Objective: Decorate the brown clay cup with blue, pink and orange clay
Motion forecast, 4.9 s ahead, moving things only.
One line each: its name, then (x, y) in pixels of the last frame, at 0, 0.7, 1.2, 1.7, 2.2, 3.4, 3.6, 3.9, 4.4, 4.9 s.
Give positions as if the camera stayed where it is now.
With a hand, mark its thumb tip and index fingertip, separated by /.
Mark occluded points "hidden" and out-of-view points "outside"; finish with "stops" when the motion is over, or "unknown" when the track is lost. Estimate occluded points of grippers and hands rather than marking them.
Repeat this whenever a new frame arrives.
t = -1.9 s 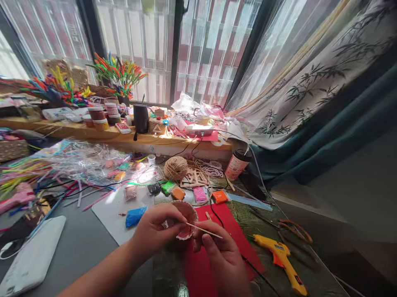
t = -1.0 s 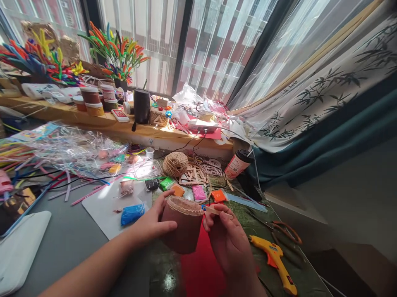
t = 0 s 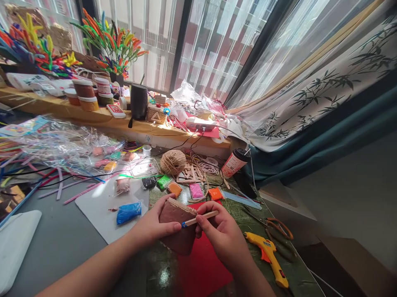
brown clay cup: (178, 225) (178, 223) (177, 222) (177, 225) (177, 222) (171, 212) (172, 212) (171, 211) (171, 212) (173, 215)
wooden craft stick: (200, 219) (201, 215) (200, 239) (202, 214) (210, 231) (187, 253) (186, 245) (191, 243) (191, 243) (193, 253)
small piece of blue clay: (184, 224) (184, 218) (184, 219) (186, 226) (186, 217) (176, 209) (181, 209) (181, 208) (180, 208) (185, 211)
left hand: (180, 225)/(174, 196) (176, 218)/(175, 198) (178, 219)/(174, 194) (182, 225)/(174, 194) (177, 217)/(172, 194) (172, 206)/(162, 188) (173, 207)/(163, 188) (171, 206)/(161, 188) (170, 206)/(162, 189) (175, 210)/(165, 190)
right hand: (196, 213)/(197, 215) (202, 210)/(202, 213) (189, 233)/(181, 227) (197, 209)/(196, 209) (207, 233)/(206, 231) (189, 246)/(184, 249) (186, 243)/(183, 247) (186, 241)/(183, 245) (191, 241)/(186, 245) (194, 253)/(186, 251)

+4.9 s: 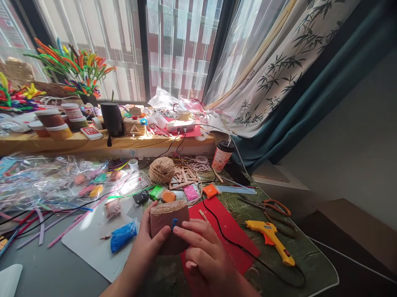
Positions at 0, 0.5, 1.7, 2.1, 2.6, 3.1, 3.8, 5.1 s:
brown clay cup: (169, 227) (167, 225) (163, 221) (164, 223) (164, 223) (165, 224) (170, 228) (170, 227)
wooden craft stick: (189, 265) (184, 257) (191, 215) (188, 216) (193, 219) (192, 217) (195, 233) (193, 216)
left hand: (167, 222)/(157, 202) (166, 220)/(155, 202) (162, 216)/(150, 199) (165, 220)/(150, 199) (166, 221)/(150, 200) (167, 222)/(150, 198) (169, 222)/(156, 200) (167, 220)/(159, 202)
right hand: (188, 265)/(182, 264) (181, 258)/(175, 257) (196, 211)/(188, 209) (187, 213)/(183, 213) (187, 215)/(190, 219) (187, 212)/(189, 217) (190, 232)/(188, 235) (191, 214)/(191, 216)

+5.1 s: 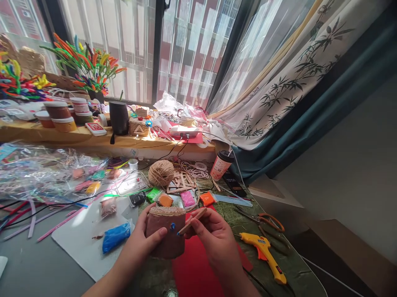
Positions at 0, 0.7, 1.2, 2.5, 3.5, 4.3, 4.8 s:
brown clay cup: (166, 232) (171, 244) (164, 227) (156, 223) (153, 219) (151, 218) (149, 218)
wooden craft stick: (192, 222) (180, 223) (174, 238) (174, 236) (172, 252) (182, 276) (177, 269)
small piece of blue clay: (173, 227) (176, 242) (166, 217) (167, 228) hidden hidden hidden
left hand: (164, 224)/(156, 204) (170, 242)/(167, 210) (161, 217)/(162, 208) (161, 228)/(138, 199) (165, 237)/(133, 196) unknown
right hand: (190, 219)/(190, 222) (175, 221)/(181, 227) (182, 257)/(178, 252) (177, 230)/(179, 250) (179, 251)/(168, 289) (184, 245)/outside unknown

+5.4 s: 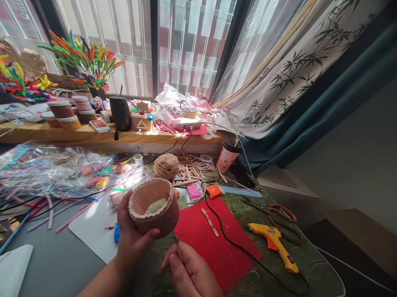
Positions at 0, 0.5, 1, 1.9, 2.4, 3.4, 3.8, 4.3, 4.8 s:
brown clay cup: (154, 209) (167, 216) (169, 220) (162, 213) (166, 218) (165, 215) (169, 220) stops
wooden craft stick: (178, 249) (184, 222) (182, 225) (185, 225) (180, 224) (180, 221) (183, 223) (187, 222) (182, 222)
small piece of blue clay: (168, 220) (175, 217) (177, 221) (170, 213) (176, 221) (173, 214) (175, 220) (174, 215) (176, 219)
left hand: (158, 226)/(130, 191) (162, 213)/(154, 193) (166, 220)/(156, 192) (158, 210)/(147, 191) (163, 217)/(152, 192) (162, 210)/(152, 192) (165, 215)/(158, 194) (162, 210)/(158, 194) (165, 214)/(159, 194)
right hand: (172, 250)/(165, 268) (186, 223)/(185, 236) (180, 223)/(190, 242) (185, 223)/(185, 245) (177, 220)/(186, 244) (182, 222)/(184, 236) (185, 221)/(189, 234) (190, 218)/(192, 233) (183, 218)/(189, 233)

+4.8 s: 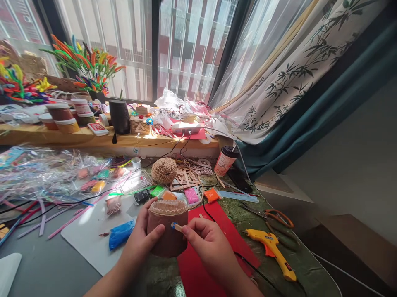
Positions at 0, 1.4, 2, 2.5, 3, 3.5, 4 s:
wooden craft stick: (179, 229) (180, 224) (176, 226) (180, 224) (179, 226) (181, 220) (184, 215)
right hand: (181, 224)/(186, 240) (182, 222)/(187, 235) (177, 222)/(187, 237) (183, 217)/(185, 234) (186, 220)/(191, 238) (184, 215)/(187, 230) (188, 211)/(192, 230)

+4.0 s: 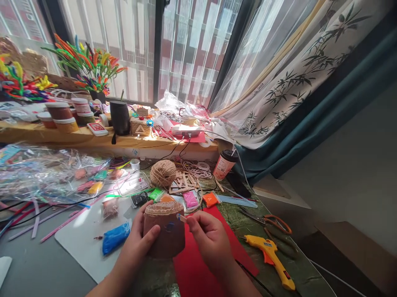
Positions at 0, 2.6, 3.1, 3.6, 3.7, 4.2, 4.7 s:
brown clay cup: (164, 229) (160, 217) (161, 222) (161, 218) stops
wooden craft stick: (183, 219) hidden hidden (185, 280) (173, 255) (175, 221) (169, 227)
small piece of blue clay: (169, 226) (154, 203) (157, 208) (157, 208) (156, 209) (163, 212) (167, 217)
left hand: (157, 220)/(152, 202) (163, 231)/(157, 206) (164, 231)/(158, 209) (167, 230)/(162, 212) (168, 229)/(163, 213) (170, 233)/(169, 220) (168, 242)/(164, 231)

